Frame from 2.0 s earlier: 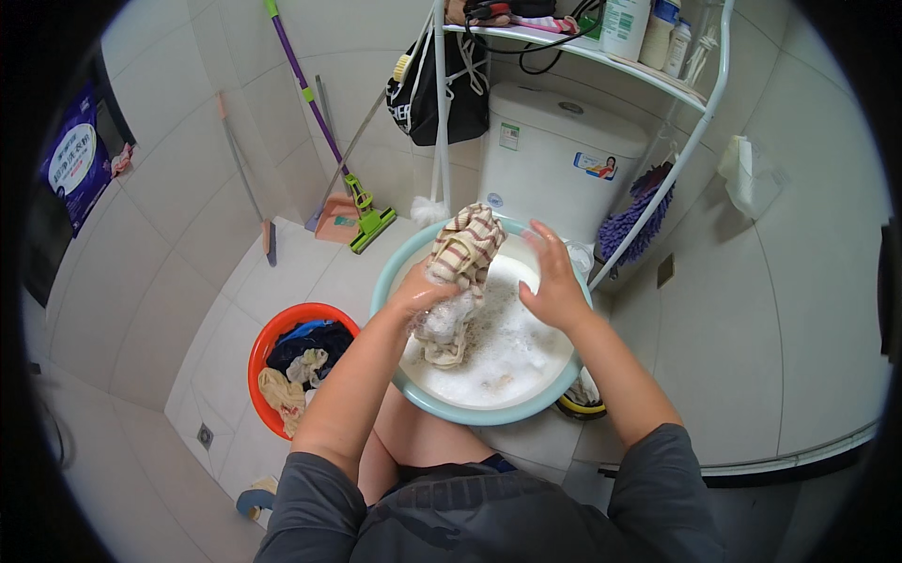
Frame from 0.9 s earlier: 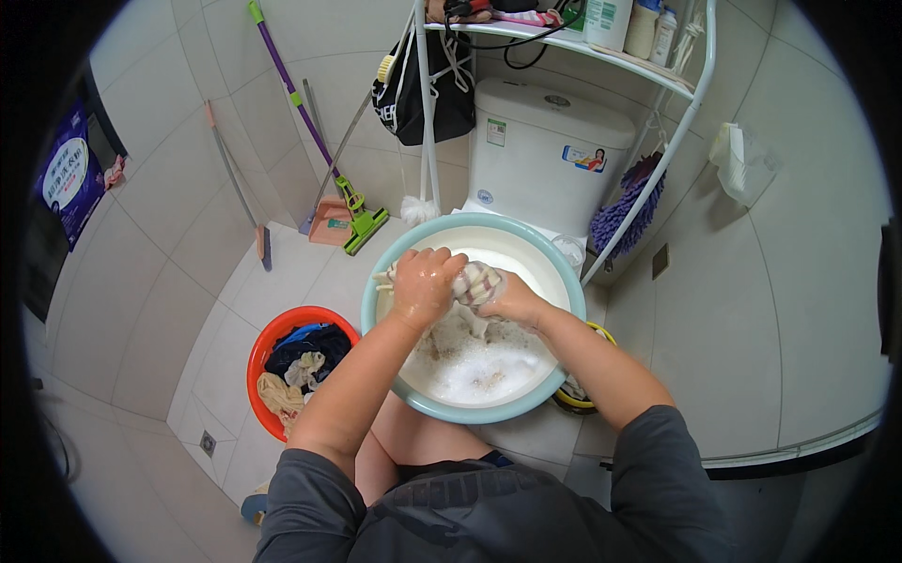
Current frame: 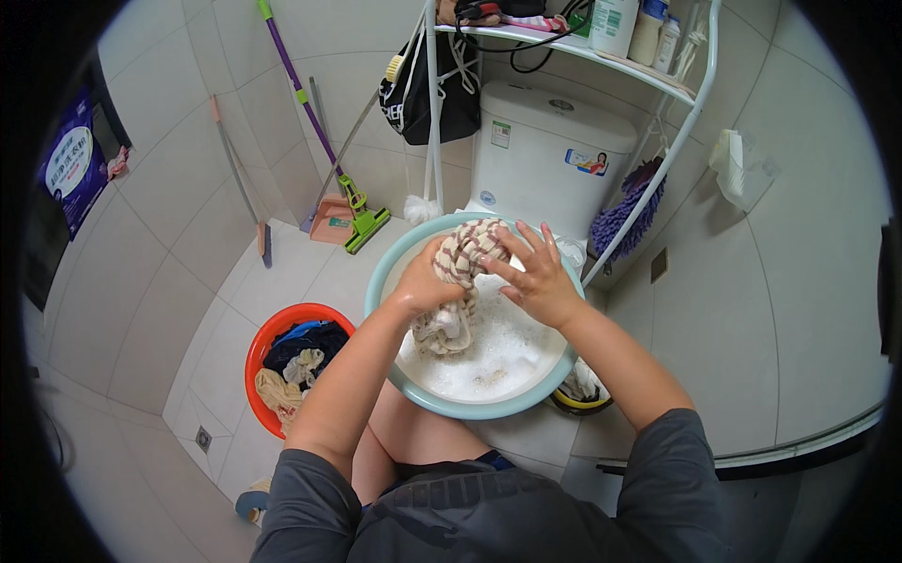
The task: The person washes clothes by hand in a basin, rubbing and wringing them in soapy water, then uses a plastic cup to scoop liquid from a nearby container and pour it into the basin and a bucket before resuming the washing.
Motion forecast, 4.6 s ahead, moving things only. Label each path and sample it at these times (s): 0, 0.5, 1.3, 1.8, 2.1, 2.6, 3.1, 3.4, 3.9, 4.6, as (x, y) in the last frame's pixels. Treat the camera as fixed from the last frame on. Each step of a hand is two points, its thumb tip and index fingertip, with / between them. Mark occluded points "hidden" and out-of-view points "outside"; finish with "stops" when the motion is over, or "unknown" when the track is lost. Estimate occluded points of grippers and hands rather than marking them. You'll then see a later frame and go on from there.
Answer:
cream and brown striped garment: (457, 274) (472, 290) (469, 278) (437, 235) (437, 243) (442, 250) (445, 307) (457, 301) (447, 287) (447, 278)
left hand: (465, 289)/(459, 243) (487, 307)/(470, 264) (464, 276)/(465, 258) (447, 239)/(423, 223) (451, 254)/(446, 236) (436, 263)/(452, 250) (446, 294)/(459, 273) (476, 322)/(459, 264) (453, 281)/(460, 268) (453, 281)/(443, 249)
right hand: (506, 286)/(487, 255) (504, 260)/(474, 233) (481, 304)/(476, 266) (437, 309)/(477, 251) (438, 295)/(447, 256) (451, 304)/(451, 290) (496, 276)/(487, 267) (485, 271)/(479, 265) (468, 287)/(471, 273) (512, 261)/(494, 249)

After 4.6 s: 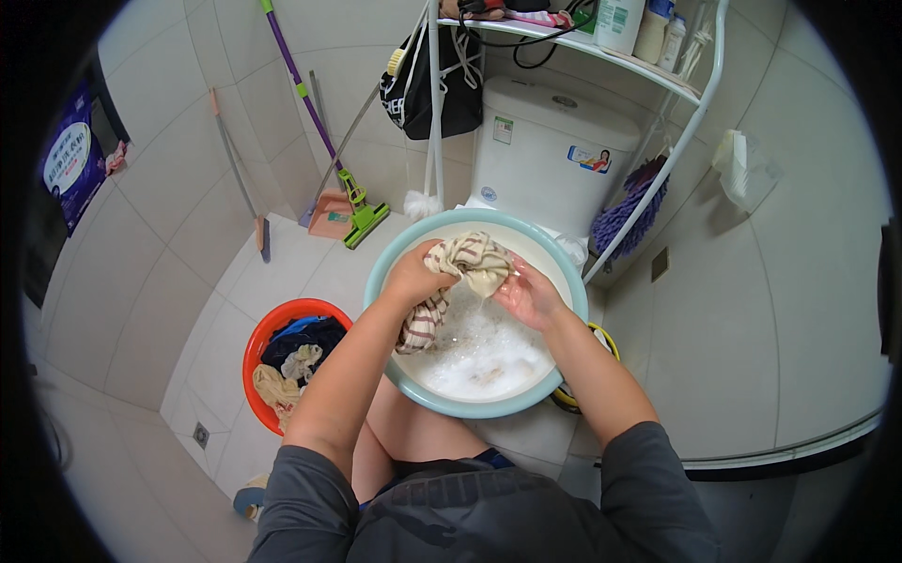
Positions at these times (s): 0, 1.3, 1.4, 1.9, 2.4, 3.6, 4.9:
cream and brown striped garment: (448, 274) (458, 298) (461, 294) (436, 280) (266, 296) (266, 389) (273, 389)
left hand: (454, 278)/(445, 246) (469, 310)/(474, 275) (466, 304)/(468, 278) (452, 279)/(461, 261) (285, 297)/(263, 271) (263, 394)/(250, 383) (447, 305)/(450, 287)
right hand: (514, 259)/(496, 246) (491, 283)/(479, 265) (491, 285)/(489, 274) (468, 285)/(471, 274) (388, 263)/(377, 217) (305, 330)/(302, 321) (577, 261)/(580, 269)

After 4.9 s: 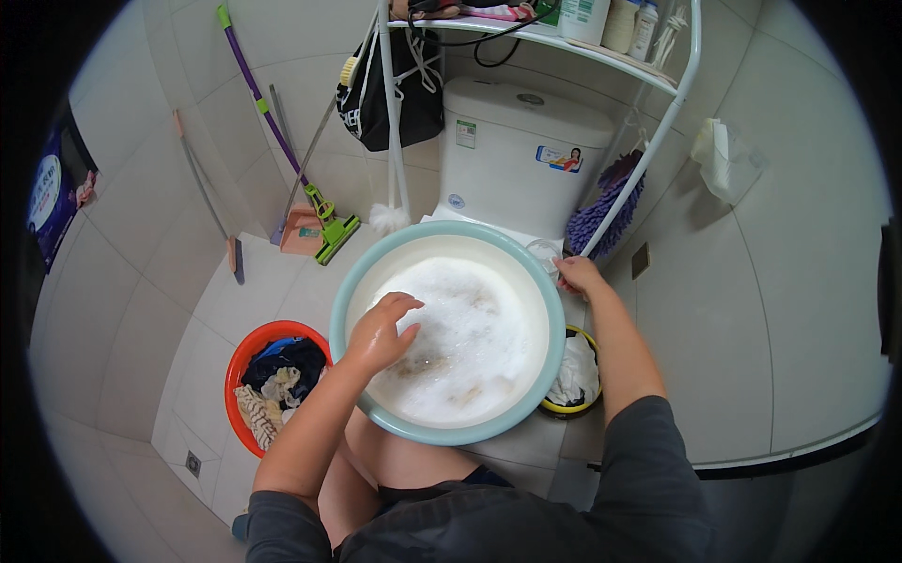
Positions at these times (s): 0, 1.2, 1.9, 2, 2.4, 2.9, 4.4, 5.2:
clear plastic cup: (545, 259) (427, 293) (453, 257) (456, 255) (455, 262) (469, 295) (460, 252) (224, 331)
left hand: (415, 328)/(418, 308) (409, 311)/(403, 267) (383, 298)/(371, 276) (380, 299)/(369, 278) (376, 305)/(366, 283) (379, 310)/(370, 287) (312, 309)/(304, 285) (190, 401)/(193, 389)
right hand: (554, 265)/(557, 273) (454, 298)/(454, 257) (478, 292)/(460, 238) (482, 289)/(461, 238) (481, 297)/(455, 256) (478, 321)/(469, 276) (485, 278)/(468, 239) (224, 322)/(241, 299)

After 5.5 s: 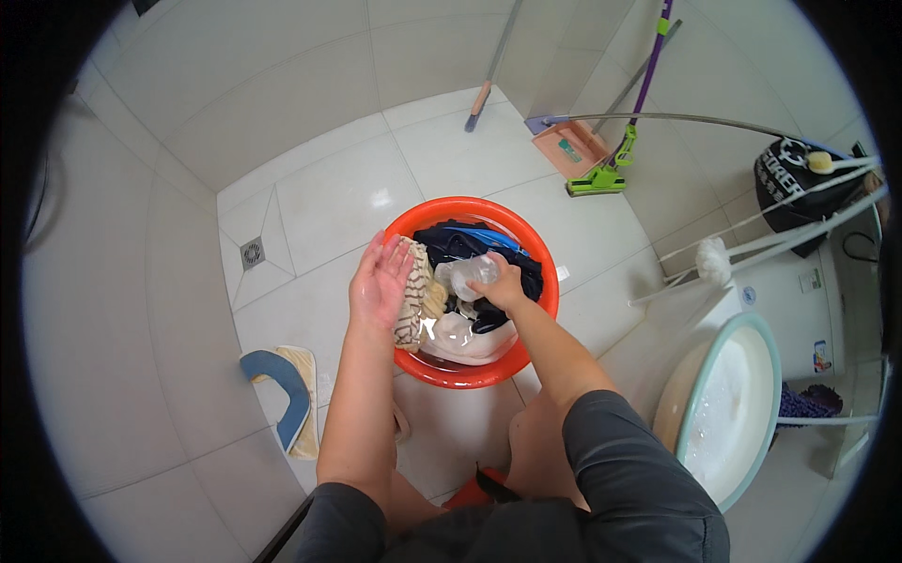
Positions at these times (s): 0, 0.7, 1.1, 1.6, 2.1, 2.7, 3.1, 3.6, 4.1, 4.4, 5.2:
clear plastic cup: (469, 277) (465, 285) (473, 277) (538, 216) (772, 360) (736, 398) (747, 400) (774, 399) (805, 398) (775, 395) (564, 233)
left hand: (375, 245)/(382, 231) (376, 259)/(383, 250) (389, 258)/(394, 247) (500, 206)/(511, 179) (777, 340)/(775, 320) (746, 358)/(739, 347) (739, 363)/(735, 354) (737, 368)/(731, 356) (738, 368)/(732, 358) (745, 365)/(739, 350) (432, 262)/(448, 248)
right hand: (468, 286)/(490, 253) (462, 305)/(472, 269) (484, 272)/(482, 260) (580, 195)/(539, 198) (804, 361)/(773, 342) (761, 401)/(736, 392) (765, 408)/(753, 386) (757, 416)/(791, 389) (778, 418)/(814, 398) (758, 414)/(789, 385) (585, 237)/(584, 208)

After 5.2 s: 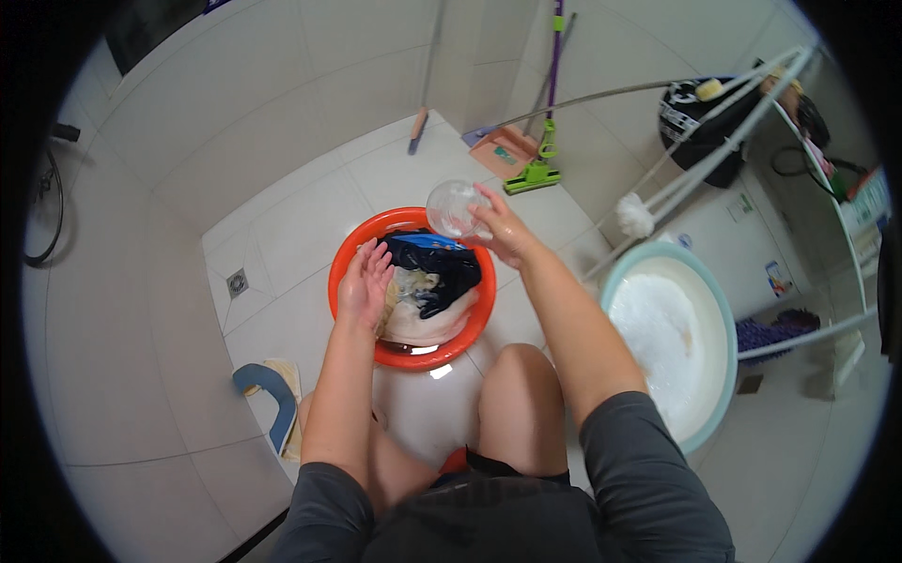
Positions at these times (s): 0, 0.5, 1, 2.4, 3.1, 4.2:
clear plastic cup: (457, 210) (417, 279) (421, 286) (476, 176) (698, 326) (715, 322)
left hand: (361, 249)/(376, 240) (345, 283)/(357, 275) (351, 290)/(361, 285) (411, 218)/(421, 208) (644, 289)/(642, 277) (641, 287)/(640, 275)
right hand: (469, 207)/(475, 189) (419, 294)/(421, 262) (417, 300)/(423, 271) (512, 156)/(486, 165) (704, 332)/(721, 312) (707, 342)/(732, 307)

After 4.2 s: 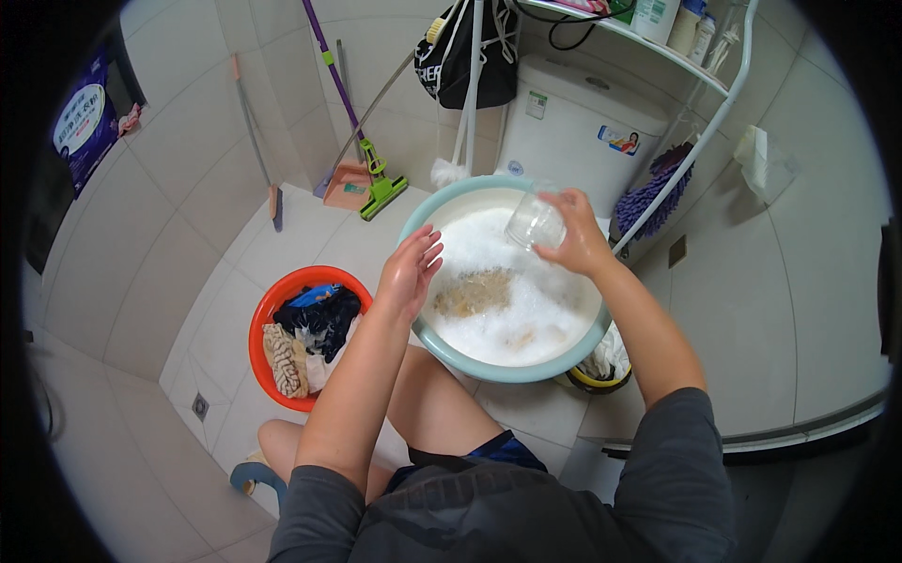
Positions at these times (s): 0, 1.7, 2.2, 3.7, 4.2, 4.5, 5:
clear plastic cup: (537, 220) (600, 211) stops
beige garment: (476, 291) (482, 286) (488, 263) (505, 276) (499, 280) (496, 276) (492, 261)
left hand: (422, 236)/(430, 226) (469, 290)/(461, 271) (463, 232)/(480, 237) (492, 219)/(501, 234) (481, 225)/(488, 240) (474, 226)/(474, 243) (462, 217)/(475, 231)
right hand: (543, 243)/(542, 196) (515, 290)/(510, 270) (485, 243)/(487, 233) (498, 225)/(500, 231) (481, 245)/(481, 250) (507, 225)/(517, 230) (503, 220)/(500, 219)

